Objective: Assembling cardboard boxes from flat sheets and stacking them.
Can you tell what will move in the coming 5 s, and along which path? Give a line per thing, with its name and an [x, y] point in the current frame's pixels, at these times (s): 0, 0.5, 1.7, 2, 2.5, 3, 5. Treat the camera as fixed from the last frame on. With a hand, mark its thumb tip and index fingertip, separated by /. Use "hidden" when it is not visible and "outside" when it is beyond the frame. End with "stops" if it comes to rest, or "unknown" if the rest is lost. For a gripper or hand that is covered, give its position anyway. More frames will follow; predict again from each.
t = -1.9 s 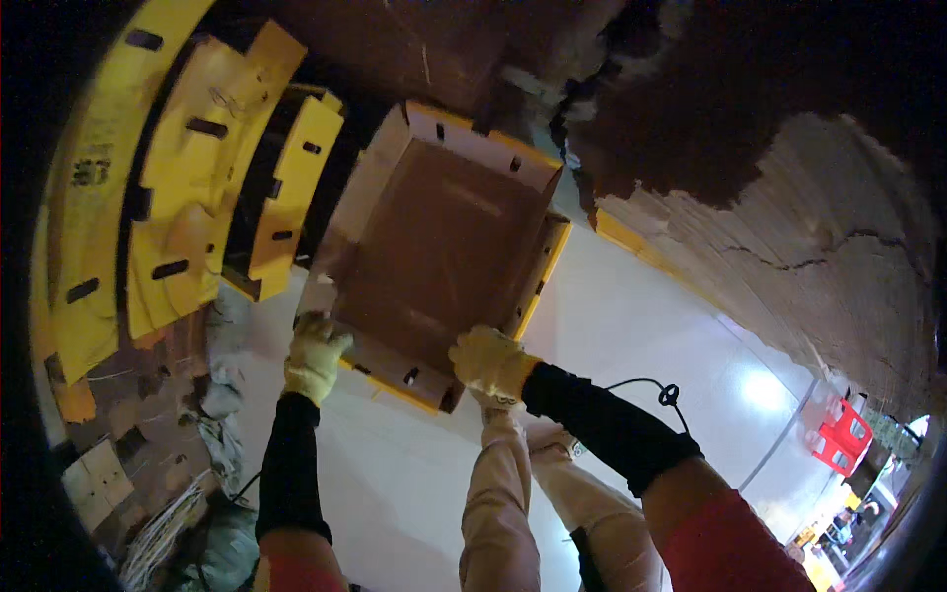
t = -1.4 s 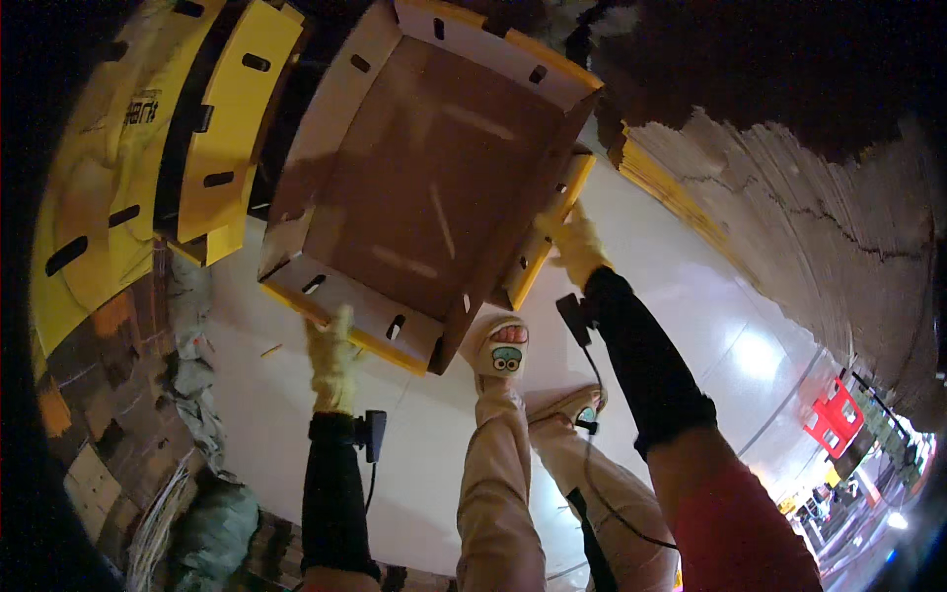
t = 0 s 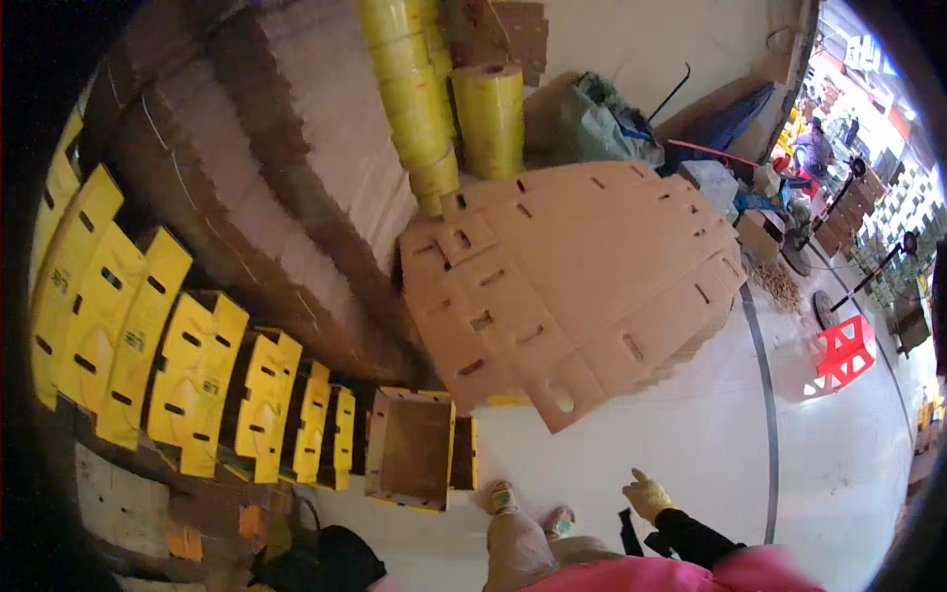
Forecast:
yellow and brown cardboard box: [577, 281] [554, 284] [534, 285] [525, 278] [522, 278] [524, 244] [548, 227]
left hand: [422, 456]/[425, 436] [461, 231]/[448, 214] [498, 367]/[510, 340] [488, 348]/[486, 341] [569, 344]/[570, 330] [588, 321]/[594, 317] [515, 246]/[494, 215]
right hand: [621, 491]/[631, 471] [584, 413]/[565, 417] [640, 348]/[633, 316] [629, 352]/[633, 342] [622, 373]/[648, 344] [623, 290]/[630, 263] [635, 212]/[646, 213]

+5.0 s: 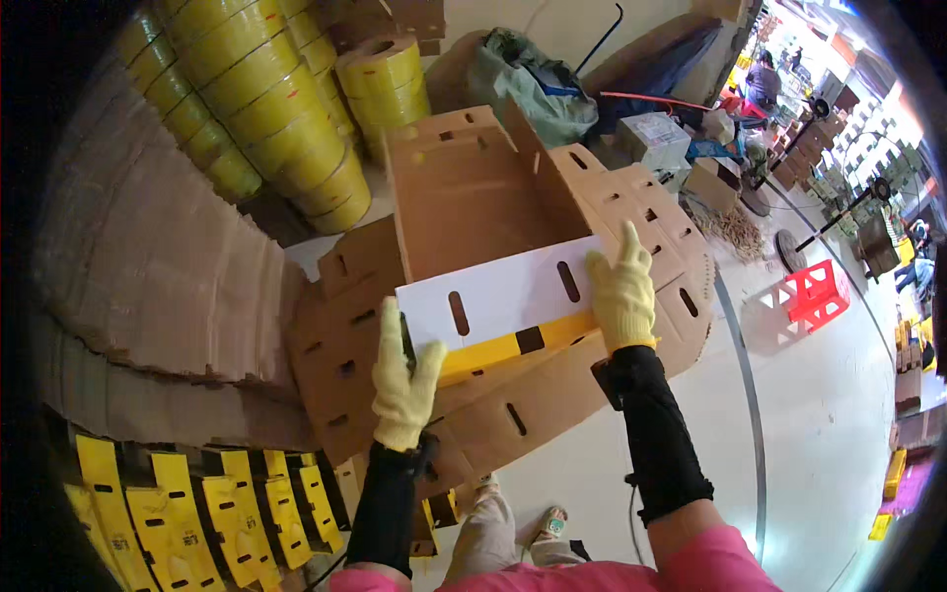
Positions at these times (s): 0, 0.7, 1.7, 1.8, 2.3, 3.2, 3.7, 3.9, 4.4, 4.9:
yellow and brown cardboard box: [481, 237] [513, 171] [506, 381] [494, 384] [439, 362] [494, 293] [498, 271] [445, 274] [450, 256] [478, 232]
left hand: [435, 346]/[398, 302] [468, 401]/[485, 367] [553, 529]/[559, 480] [538, 551]/[547, 503] [438, 501]/[437, 496] [547, 390]/[553, 363] [553, 377]/[556, 364] [538, 353]/[539, 345] [327, 358]/[347, 339] [466, 331]/[437, 287]
right hand: [598, 253]/[611, 245] [548, 411]/[543, 366] [579, 455]/[580, 412] [574, 447]/[580, 397] [637, 307]/[601, 285] [595, 408]/[589, 379] [618, 408]/[621, 356] [590, 327]/[592, 300] [560, 298]/[570, 292] [530, 310]/[530, 253]

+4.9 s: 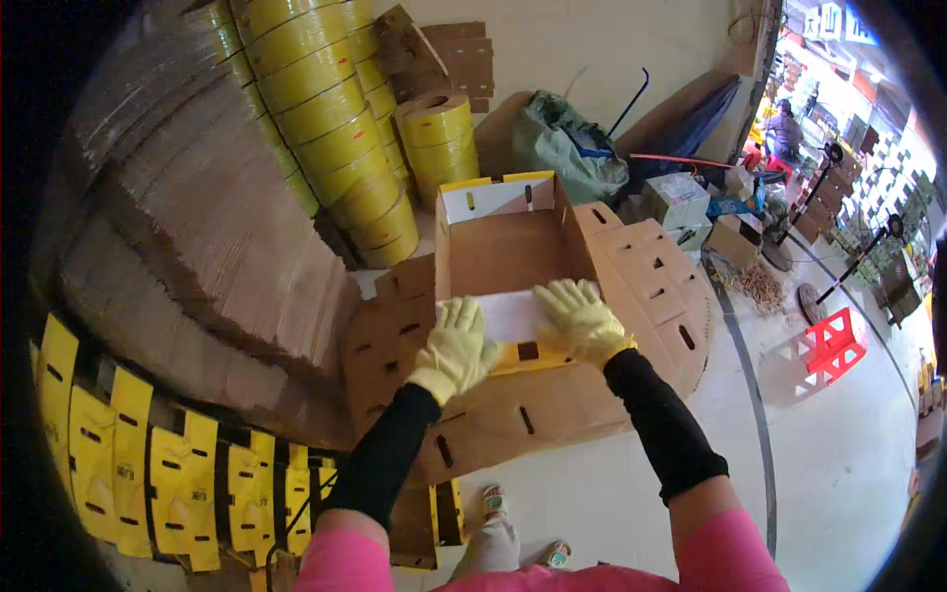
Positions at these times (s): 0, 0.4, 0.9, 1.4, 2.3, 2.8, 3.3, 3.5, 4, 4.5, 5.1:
yellow and brown cardboard box: [511, 266] [547, 273] [514, 319] [376, 540] [387, 504] [397, 506] stops
yellow and brown cardboard box: [525, 385] [525, 385] [525, 385] [525, 385] [525, 385] [525, 385] [525, 385] [525, 385] [554, 284] [547, 301] [633, 248]
left hand: [494, 342]/[475, 305] [488, 434]/[508, 400] [498, 409]/[495, 407] outside/[484, 585] [468, 530]/[457, 517] [431, 524]/[423, 514] [348, 403]/[358, 402] [350, 407]/[353, 399] [338, 366]/[344, 372] [423, 428]/[424, 428] [555, 429]/[541, 416]
right hand: [546, 329]/[549, 284] [551, 437]/[552, 401] [605, 334]/[619, 338] [472, 515]/[478, 506] [427, 465]/[429, 458] [589, 569]/[590, 560] [648, 460]/[652, 451] [707, 353]/[716, 341] [683, 354]/[690, 352] [669, 233]/[671, 237] [650, 259]/[651, 265]

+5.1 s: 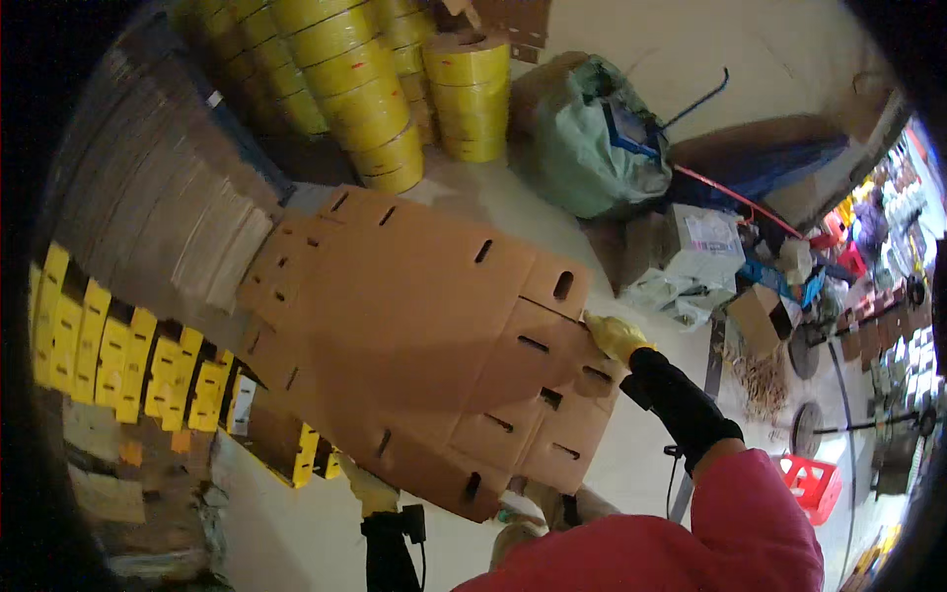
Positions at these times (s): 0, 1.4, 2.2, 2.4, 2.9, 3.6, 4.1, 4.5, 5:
yellow and brown cardboard box: [422, 340] [391, 383] [385, 337] [389, 359] [374, 348] [353, 317] [348, 317] [390, 287] [387, 339]
left hand: [341, 451]/[354, 429] [346, 493]/[328, 484] [342, 462]/[346, 446] [379, 462]/[363, 449] [432, 437]/[424, 413] [332, 347]/[344, 329] [391, 429]/[374, 381] [402, 478]/[405, 449] [321, 381]/[290, 336]
right hand: [588, 316]/[595, 321] [544, 337]/[553, 337] [506, 363]/[490, 354] [499, 419]/[498, 408] [488, 500]/[466, 484] [418, 322]/[418, 298] [408, 340]/[390, 299] [480, 465]/[455, 436] [417, 475]/[418, 433]

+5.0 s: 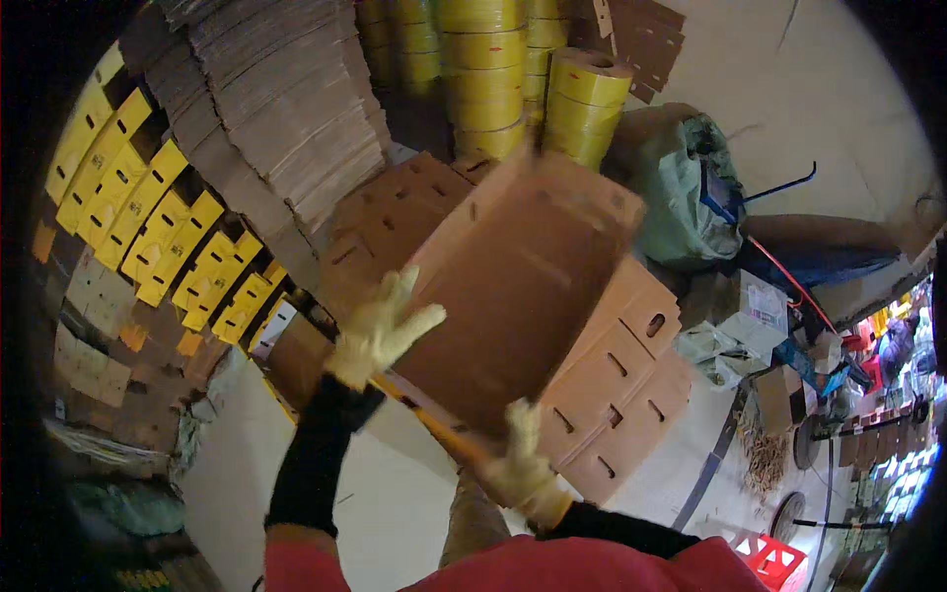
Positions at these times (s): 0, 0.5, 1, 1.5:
yellow and brown cardboard box: [503, 303] [487, 348] [473, 331] [497, 302]
left hand: [455, 316]/[421, 266] [523, 525]/[543, 503] [455, 416]/[443, 378] [514, 389]/[517, 362]
right hand: [507, 436]/[528, 394] [652, 322]/[633, 304] [549, 410]/[556, 398] [540, 425]/[528, 393]

